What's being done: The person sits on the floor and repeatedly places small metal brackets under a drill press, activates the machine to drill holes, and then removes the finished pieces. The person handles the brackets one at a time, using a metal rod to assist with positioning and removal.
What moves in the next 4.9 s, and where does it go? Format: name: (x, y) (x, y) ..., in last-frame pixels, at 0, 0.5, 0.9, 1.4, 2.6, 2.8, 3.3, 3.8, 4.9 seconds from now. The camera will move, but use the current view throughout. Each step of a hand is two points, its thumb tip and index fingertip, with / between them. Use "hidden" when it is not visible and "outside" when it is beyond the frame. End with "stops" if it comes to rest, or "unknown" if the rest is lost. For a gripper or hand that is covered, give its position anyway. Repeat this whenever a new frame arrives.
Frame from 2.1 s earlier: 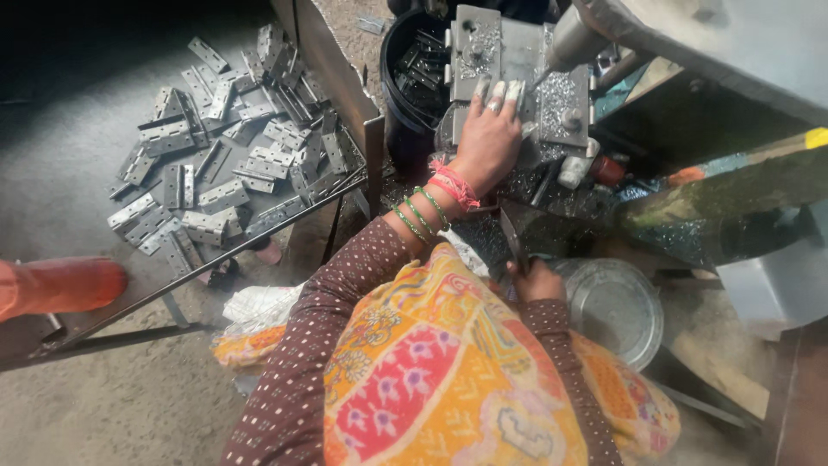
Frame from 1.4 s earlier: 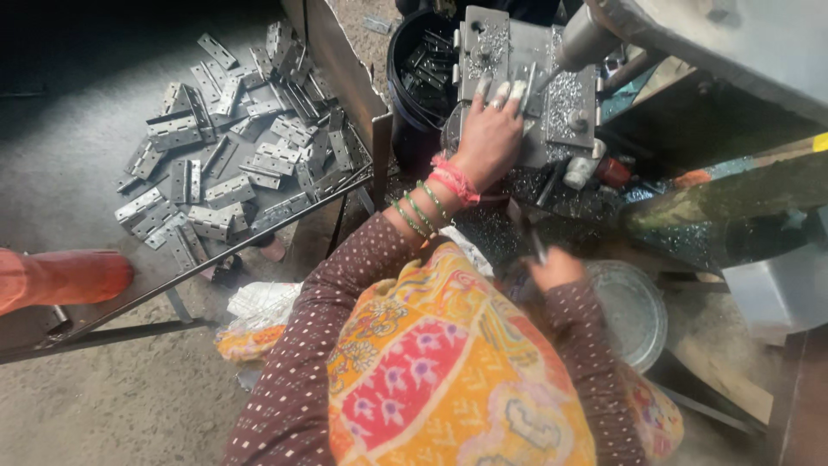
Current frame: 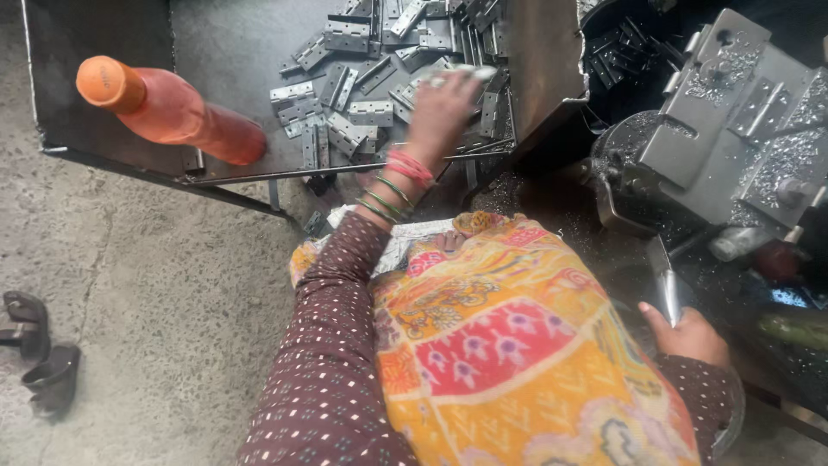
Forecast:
drill press feed lever: (665, 285) (668, 286) (666, 288) (678, 303) (666, 290) (632, 288) (629, 287) (636, 288) (668, 295)
steel hinge: hidden (431, 89) (466, 56) (746, 162) (746, 155) (749, 152) (757, 125) (777, 118) (753, 148)
left hand: (467, 107)/(478, 72) (423, 95)/(434, 92) (485, 68)/(483, 36) (730, 173)/(765, 132) (723, 175)/(734, 150) (728, 171)/(739, 149) (729, 153)/(737, 134) (738, 150)/(741, 139) (719, 164)/(751, 124)
right hand: (642, 307)/(672, 329) (643, 311)/(676, 334) (647, 308)/(675, 323) (657, 311)/(681, 326) (645, 306)/(666, 323) (618, 306)/(632, 320) (615, 308)/(630, 318) (619, 307)/(637, 318) (648, 306)/(670, 321)

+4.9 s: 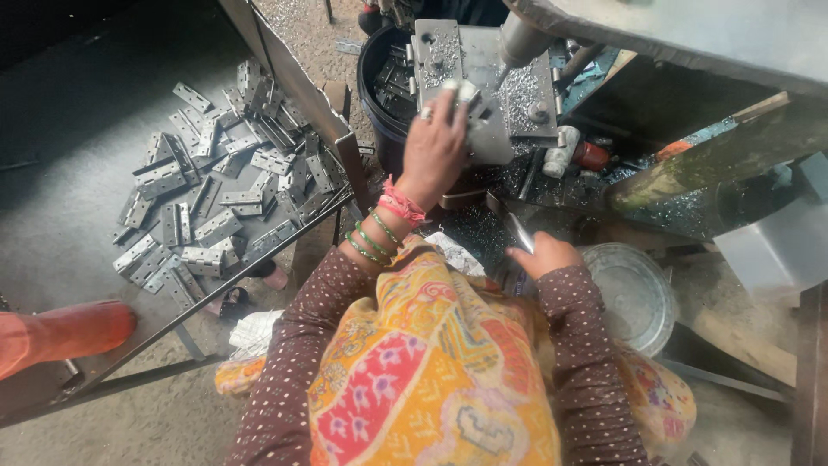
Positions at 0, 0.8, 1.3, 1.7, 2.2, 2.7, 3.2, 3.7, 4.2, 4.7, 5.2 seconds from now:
drill press feed lever: (517, 230) (500, 236) (511, 230) (521, 221) (517, 227) (513, 238) (518, 240) (519, 242) (510, 232) (511, 234) (508, 240)
steel hinge: (476, 102) (484, 111) (485, 87) (487, 77) (480, 78) (474, 80) (479, 85) stops
small stack of steel hinges: hidden hidden hidden hidden hidden hidden hidden (208, 241) (218, 221) (216, 224) (193, 210)
left hand: (464, 125)/(459, 89) (479, 139)/(477, 120) (477, 117)/(475, 108) (475, 116)/(473, 109) (474, 113)/(471, 107) (477, 129)/(484, 118) (325, 200)/(321, 180) (227, 239)/(214, 221) (235, 228)/(230, 217) (232, 235)/(225, 216) (199, 221)/(180, 202)
right hand: (509, 248)/(534, 248) (500, 260)/(519, 264) (510, 251)/(529, 254) (516, 246)/(540, 245) (516, 248)/(536, 246) (515, 256)/(532, 256) (518, 263)/(545, 263) (523, 272)/(555, 273) (516, 259)/(544, 254) (516, 263)/(544, 261) (512, 258)/(537, 240)

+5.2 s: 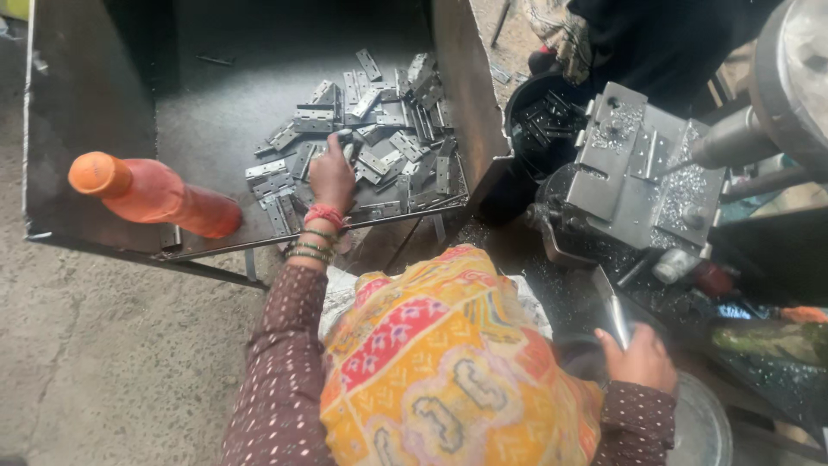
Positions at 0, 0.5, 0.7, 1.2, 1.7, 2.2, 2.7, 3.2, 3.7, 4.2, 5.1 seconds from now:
drill press feed lever: (613, 311) (651, 324) (651, 324) (651, 324) (651, 324) (651, 324) (634, 305) (643, 310) (643, 310) (625, 304) (625, 296)
small stack of steel hinges: (340, 145) (577, 251) (580, 262) (578, 293) (577, 310) (554, 303) (501, 165) (537, 203) (566, 290) (447, 126) (492, 157)
left hand: (340, 156)/(335, 133) (570, 244)/(584, 216) (574, 258)/(586, 224) (575, 297)/(589, 263) (560, 313)/(583, 280) (537, 279)/(549, 261) (462, 163)/(468, 154) (498, 202)/(506, 195) (528, 287)/(538, 274) (431, 146)/(439, 131) (472, 162)/(482, 151)
right hand: (599, 330)/(634, 327) (573, 278)/(567, 264) (583, 287)/(584, 281) (601, 319)/(586, 305) (607, 334)/(583, 317) (583, 306)/(579, 317) (656, 314)/(671, 309) (592, 308)/(611, 289) (582, 295)/(582, 287) (641, 313)/(667, 311) (636, 319)/(637, 326)

